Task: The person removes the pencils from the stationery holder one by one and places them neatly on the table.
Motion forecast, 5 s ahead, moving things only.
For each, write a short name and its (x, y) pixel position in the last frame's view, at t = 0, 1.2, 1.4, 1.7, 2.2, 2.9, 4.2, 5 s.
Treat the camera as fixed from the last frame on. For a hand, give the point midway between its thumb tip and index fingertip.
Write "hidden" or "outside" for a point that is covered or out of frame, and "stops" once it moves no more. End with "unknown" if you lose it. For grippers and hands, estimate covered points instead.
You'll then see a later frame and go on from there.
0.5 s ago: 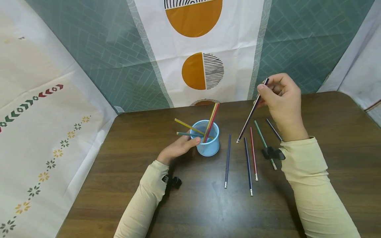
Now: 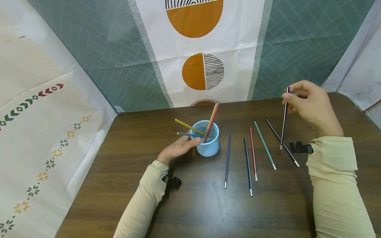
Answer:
black striped pencil: (285, 118) (267, 144) stops
red pencil: (212, 122) (212, 122) (212, 122) (212, 122) (211, 125) (213, 125) (262, 126) (256, 147)
right hand: (282, 95) (262, 109) (240, 106) (215, 109) (214, 108) (218, 107) (265, 96) (256, 115)

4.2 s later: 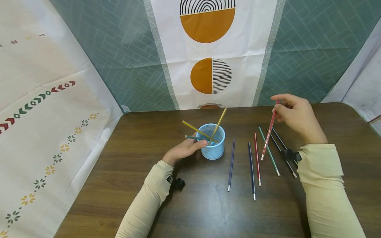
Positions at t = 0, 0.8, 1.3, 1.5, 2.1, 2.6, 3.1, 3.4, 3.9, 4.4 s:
red pencil: (270, 130) (263, 151) (263, 151) (263, 151) (263, 151) (263, 151) (263, 151) (263, 151) (263, 151) hidden
yellow pencil: (218, 126) (218, 126) (218, 126) (218, 126) (217, 125) (218, 128) (224, 126) (226, 124) (226, 125) (222, 129)
right hand: (272, 101) (262, 120) (240, 113) (228, 113) (221, 113) (220, 115) (230, 111) (233, 109) (233, 110) (226, 115)

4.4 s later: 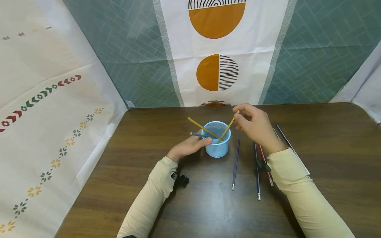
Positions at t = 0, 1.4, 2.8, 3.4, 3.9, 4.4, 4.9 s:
right hand: (233, 113) (234, 114) (230, 119) stops

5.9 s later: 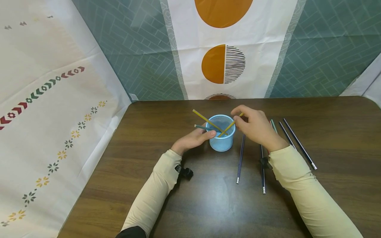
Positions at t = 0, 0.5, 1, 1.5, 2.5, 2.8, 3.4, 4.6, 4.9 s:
right hand: (232, 116) (232, 116) (229, 121) stops

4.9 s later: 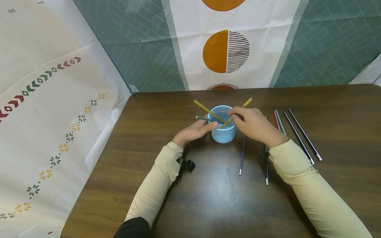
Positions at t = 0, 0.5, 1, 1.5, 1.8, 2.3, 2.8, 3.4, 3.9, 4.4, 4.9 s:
yellow pencil: (236, 114) (236, 114) (237, 114) (247, 107) (255, 101) (265, 102) (256, 118) (244, 143) (245, 144) (240, 148) (239, 147)
right hand: (229, 115) (226, 118) (226, 118) (247, 102) (259, 92) (279, 76) (262, 90) (233, 125) (234, 127) (238, 133) (236, 130)

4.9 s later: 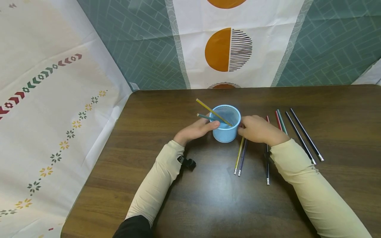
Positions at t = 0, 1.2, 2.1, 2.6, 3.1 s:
right hand: (238, 130) (237, 127) (236, 124) (237, 110) (217, 116)

